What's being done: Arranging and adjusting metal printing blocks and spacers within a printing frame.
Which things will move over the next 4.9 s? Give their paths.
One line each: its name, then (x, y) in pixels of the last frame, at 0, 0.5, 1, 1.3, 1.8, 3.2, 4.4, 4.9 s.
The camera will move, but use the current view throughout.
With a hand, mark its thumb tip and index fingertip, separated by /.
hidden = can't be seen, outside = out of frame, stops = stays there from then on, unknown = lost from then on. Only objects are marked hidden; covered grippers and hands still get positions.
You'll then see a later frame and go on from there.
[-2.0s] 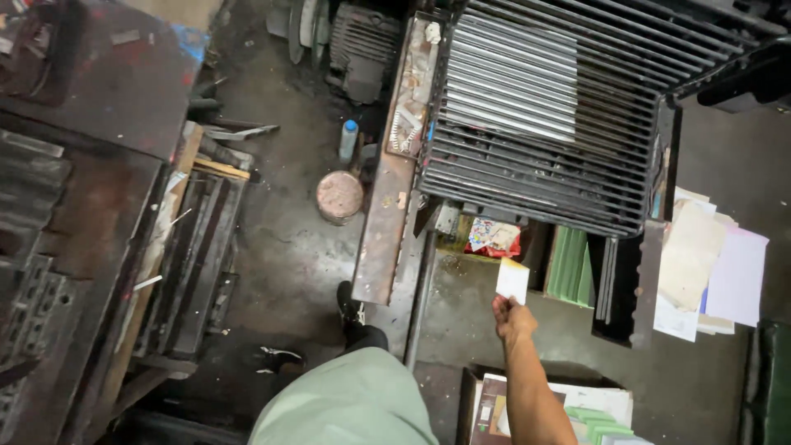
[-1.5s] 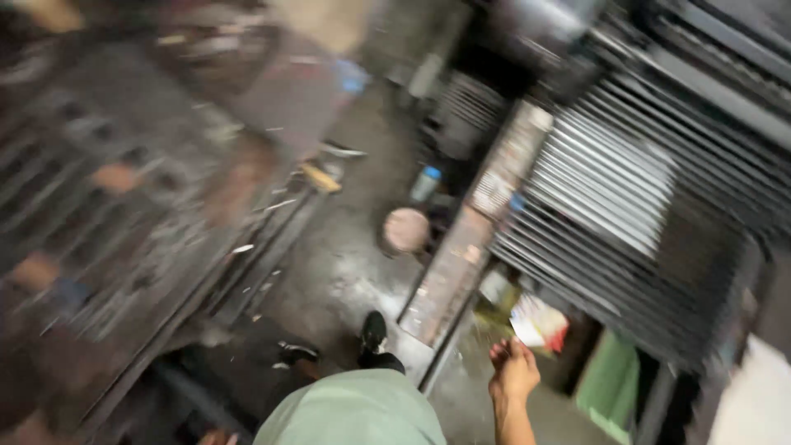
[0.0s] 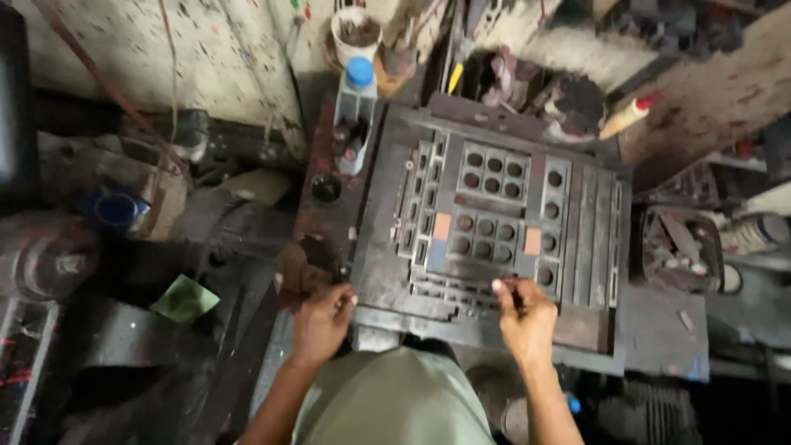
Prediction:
short flat metal tool: (504, 284) (446, 145) (419, 143) (411, 138) (414, 140) (415, 131) (419, 140) (481, 238)
left hand: (354, 301)/(350, 291) (330, 346)/(321, 335) (324, 393)/(312, 387) (321, 394)/(308, 388) (313, 420)/(300, 418) (308, 406)/(296, 402) (341, 295)/(333, 286) (348, 266)/(345, 267)
right hand: (494, 283)/(503, 285) (440, 143)/(445, 141) (416, 138)/(422, 135) (413, 128)/(411, 138) (411, 121)/(425, 142) (409, 137)/(410, 128) (417, 146)/(407, 127) (477, 235)/(476, 228)

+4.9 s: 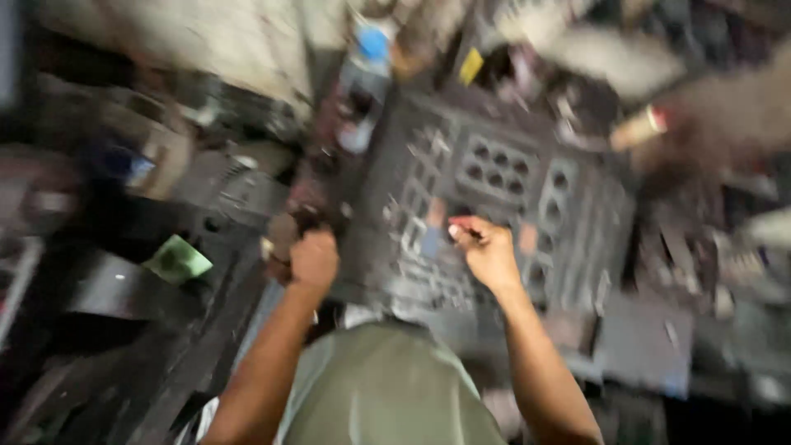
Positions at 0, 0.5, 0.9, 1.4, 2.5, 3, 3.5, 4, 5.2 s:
short flat metal tool: (462, 230) (506, 320) (487, 312) (432, 153) (415, 180) (392, 193) (386, 185) (387, 187) (380, 180)
left hand: (329, 242)/(326, 242) (327, 219)/(321, 207) (323, 223)/(309, 199) (311, 262)/(301, 233) (316, 262)/(298, 229) (316, 262)/(298, 228) (315, 263)/(296, 229) (306, 256)/(295, 228) (300, 260)/(288, 231)
right hand: (459, 226)/(459, 219) (501, 319)/(500, 317) (479, 305)/(480, 302) (419, 159)/(436, 146) (404, 180)/(406, 174) (393, 193)/(395, 187) (397, 167)/(387, 190) (394, 169)/(391, 192) (384, 204)/(388, 189)

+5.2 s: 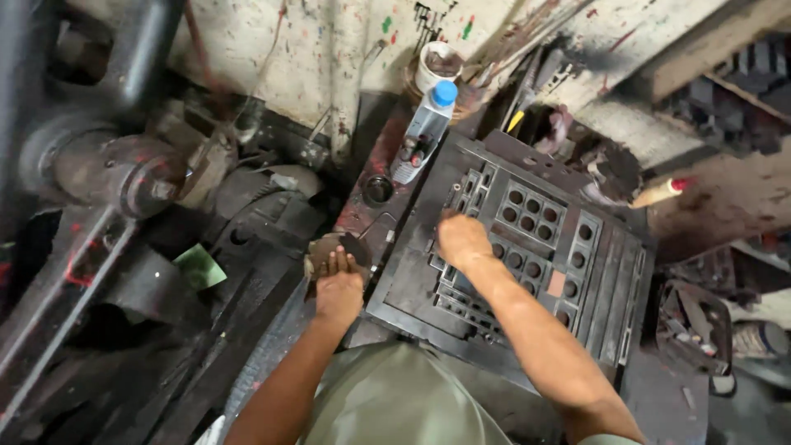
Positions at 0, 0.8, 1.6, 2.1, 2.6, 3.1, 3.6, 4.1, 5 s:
short flat metal tool: (445, 219) (444, 224) (448, 225) (443, 225) (449, 245) (461, 238) (567, 380) (537, 384) (495, 323)
long metal quoin: (497, 340) (497, 340) (497, 340) (497, 340) (497, 340) (497, 340) (497, 340) (504, 363) (468, 326)
left hand: (355, 283)/(348, 255) (350, 279)/(347, 255) (351, 280)/(346, 255) (355, 286)/(347, 257) (363, 285)/(352, 267) (429, 267)/(428, 258) (451, 318)/(449, 310) (484, 375)/(471, 358) (465, 333)/(463, 307)
right hand: (446, 241)/(451, 228) (439, 238)/(443, 225) (451, 233)/(446, 228) (449, 243)/(439, 230) (434, 252)/(457, 234) (477, 235)/(479, 240) (571, 368)/(573, 366) (529, 375)/(539, 378) (500, 328)/(505, 322)

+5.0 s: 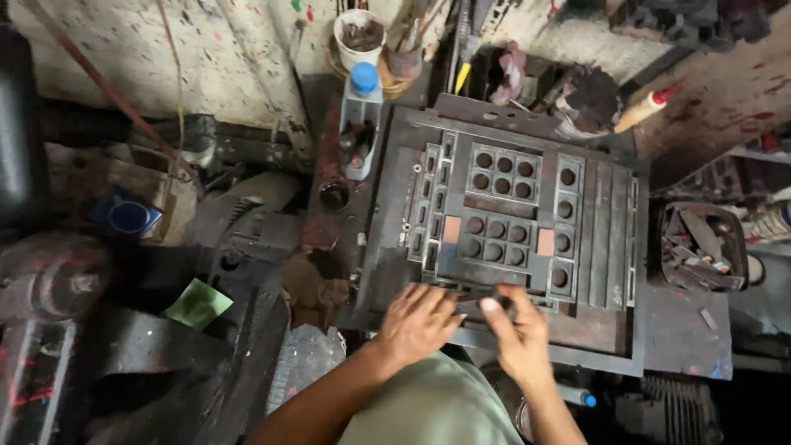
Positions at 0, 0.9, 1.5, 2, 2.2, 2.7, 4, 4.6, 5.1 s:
short flat metal tool: (484, 298) (501, 317) (539, 375) (540, 369) (539, 365) (528, 353) (674, 338) (659, 317) (674, 327)
long metal quoin: (457, 309) (374, 229) (369, 235) (364, 241) stops
long metal quoin: (410, 199) (410, 199) (410, 199) (411, 241) (408, 238) (413, 238) (357, 238) (371, 243) (371, 243)
left hand: (455, 318)/(447, 293) (393, 241)/(382, 219) (422, 203)/(439, 144) (423, 215)/(426, 184) (419, 256)/(403, 236) (415, 270)/(400, 265) (355, 274)/(337, 261) (420, 267)/(407, 244) (471, 262)/(452, 246)
right hand: (491, 302)/(495, 293) (482, 317)/(487, 307) (516, 365)/(518, 361) (520, 362)/(522, 356) (519, 358)/(522, 350) (509, 349)/(512, 340) (664, 334)/(664, 334) (657, 322)/(670, 316) (591, 308)/(596, 308)

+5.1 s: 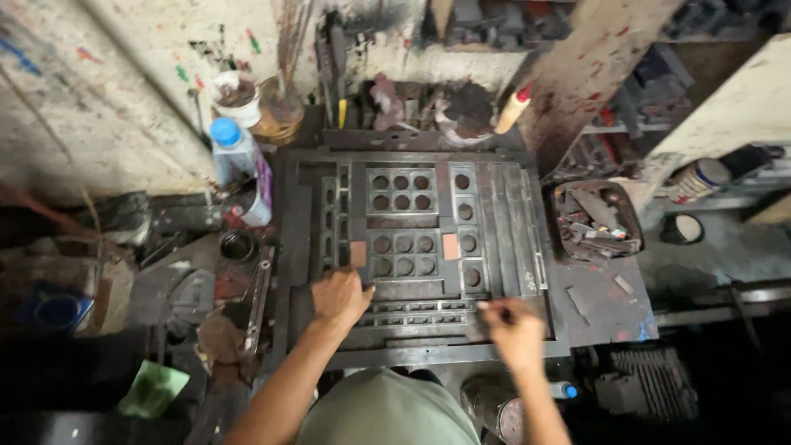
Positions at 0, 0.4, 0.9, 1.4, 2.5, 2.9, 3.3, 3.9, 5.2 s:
printing block with copper and blue patches: (358, 255) (352, 258) (353, 258) (351, 256) (343, 260) (357, 269) (371, 272) (377, 266) (667, 426)
printing block with copper patch: (451, 247) (444, 248) (446, 248) (445, 246) (450, 255) (402, 266) (390, 270) (396, 270) (680, 444)
left hand: (372, 291)/(351, 281) (372, 300)/(350, 284) (364, 300)/(358, 290) (362, 293)/(351, 286) (338, 291)/(329, 294) (372, 309)/(361, 301) (371, 306)/(362, 302) (382, 310)/(379, 299) outside
right hand: (491, 306)/(497, 304) (430, 293)/(467, 271) (432, 293)/(458, 273) (436, 291)/(463, 269) (451, 294)/(469, 294) (401, 311)/(421, 309) (376, 319)/(399, 306) (383, 320)/(396, 318) outside

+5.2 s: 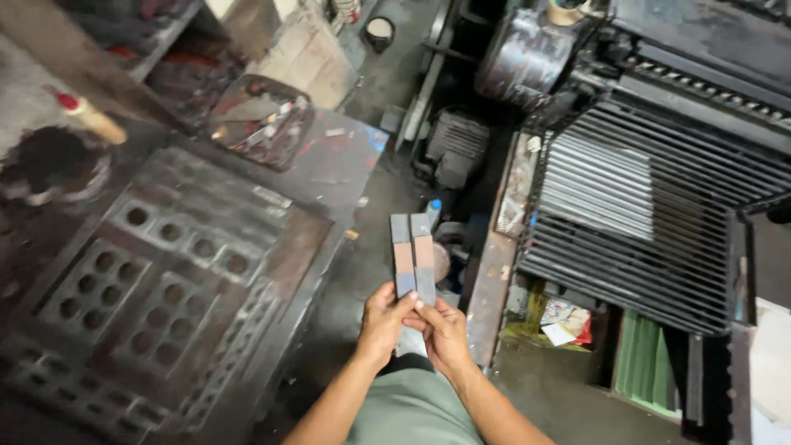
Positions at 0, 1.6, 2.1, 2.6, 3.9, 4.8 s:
long flat metal spacer strip: (233, 206) (233, 206) (233, 206) (233, 206) (246, 217) (135, 329)
left hand: (409, 295)/(410, 287) (346, 368)/(339, 357) outside outside outside/(234, 440) outside/(84, 443)

